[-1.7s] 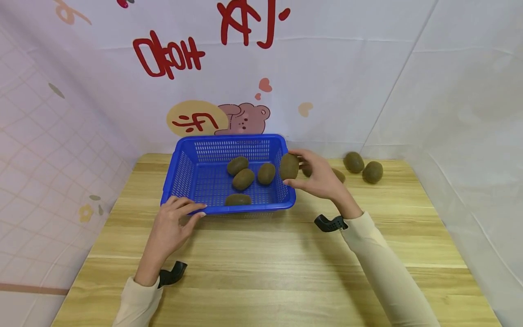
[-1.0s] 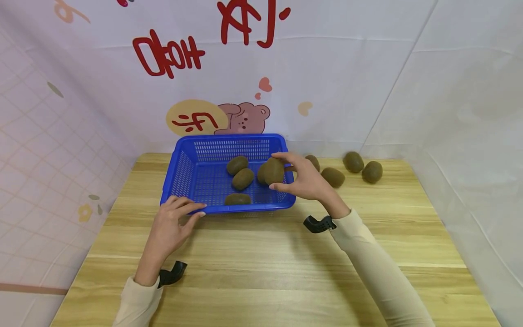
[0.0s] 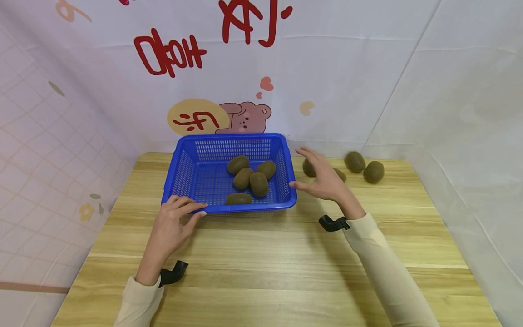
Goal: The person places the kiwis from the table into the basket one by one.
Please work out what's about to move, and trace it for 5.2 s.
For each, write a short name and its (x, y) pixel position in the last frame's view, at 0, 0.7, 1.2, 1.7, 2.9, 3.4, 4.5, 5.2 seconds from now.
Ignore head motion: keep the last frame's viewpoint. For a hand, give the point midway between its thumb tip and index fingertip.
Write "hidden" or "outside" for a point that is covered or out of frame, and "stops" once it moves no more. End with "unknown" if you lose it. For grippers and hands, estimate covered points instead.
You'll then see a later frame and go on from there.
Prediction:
brown kiwi: (338, 175) (338, 175) (338, 175) (332, 175) (329, 167) (322, 163) (300, 161) (282, 166)
right hand: (294, 167) (316, 167) (326, 170) (331, 174) (327, 165) (319, 162) (295, 159) (276, 166)

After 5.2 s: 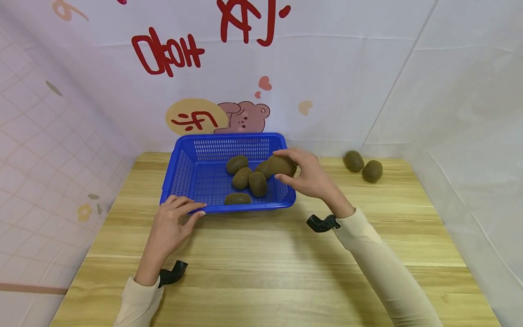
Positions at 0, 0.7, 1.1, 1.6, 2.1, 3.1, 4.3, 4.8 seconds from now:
brown kiwi: (281, 165) (266, 197) stops
right hand: (275, 166) (272, 168) (279, 166) (292, 161) (303, 159) (310, 161) stops

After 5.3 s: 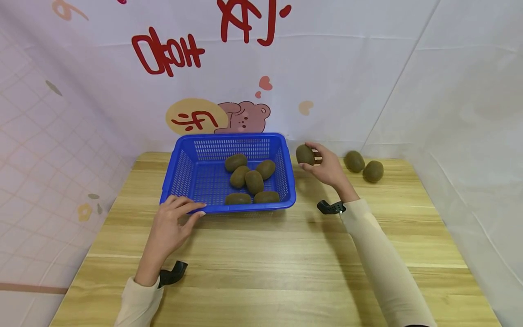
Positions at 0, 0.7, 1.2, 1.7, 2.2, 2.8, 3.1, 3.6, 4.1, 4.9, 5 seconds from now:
brown kiwi: (305, 155) (295, 151) (284, 154) (273, 168) (269, 179) stops
right hand: (304, 154) (293, 149) (281, 153) (277, 157) (285, 153) (302, 154) (312, 155) (329, 157) (346, 159) (370, 166) (372, 167)

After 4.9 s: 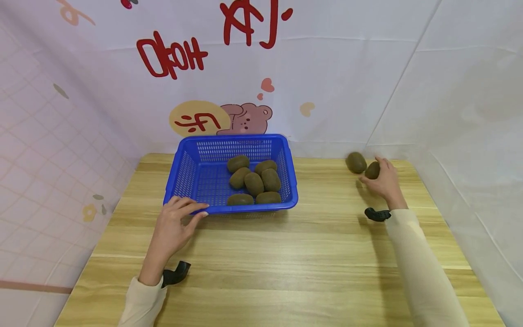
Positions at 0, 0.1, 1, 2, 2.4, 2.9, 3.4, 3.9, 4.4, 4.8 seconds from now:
brown kiwi: (373, 171) (374, 171) (376, 169) (363, 161) (352, 159) (335, 155) (315, 150) (299, 143) (287, 137) (278, 136)
right hand: (371, 167) (374, 167) (376, 165) (361, 159) (349, 158) (332, 154) (312, 149) (295, 142) (282, 135) (272, 134)

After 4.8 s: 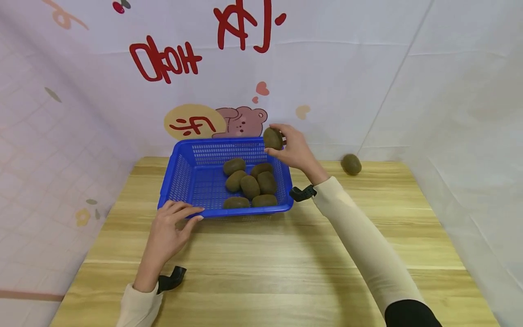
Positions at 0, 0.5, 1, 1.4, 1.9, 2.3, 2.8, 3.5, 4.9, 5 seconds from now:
brown kiwi: (273, 139) (261, 138) (247, 163) stops
right hand: (268, 137) (256, 136) (250, 138) (256, 136) (270, 139) (284, 144) (304, 150) (327, 157) (350, 163) (351, 163)

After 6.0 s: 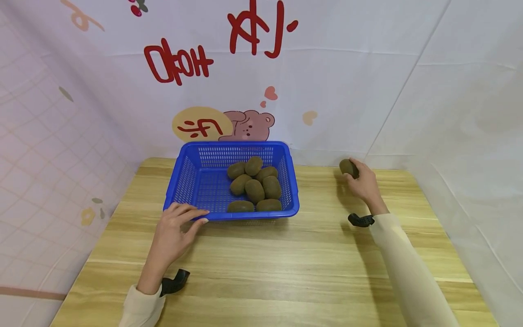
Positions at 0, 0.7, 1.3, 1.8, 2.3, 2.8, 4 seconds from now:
brown kiwi: (349, 168) (342, 166) (329, 162) (318, 158) (305, 155) (288, 155) (253, 161)
right hand: (351, 165) (343, 164) (329, 160) (317, 156) (304, 153) (285, 153) (248, 160)

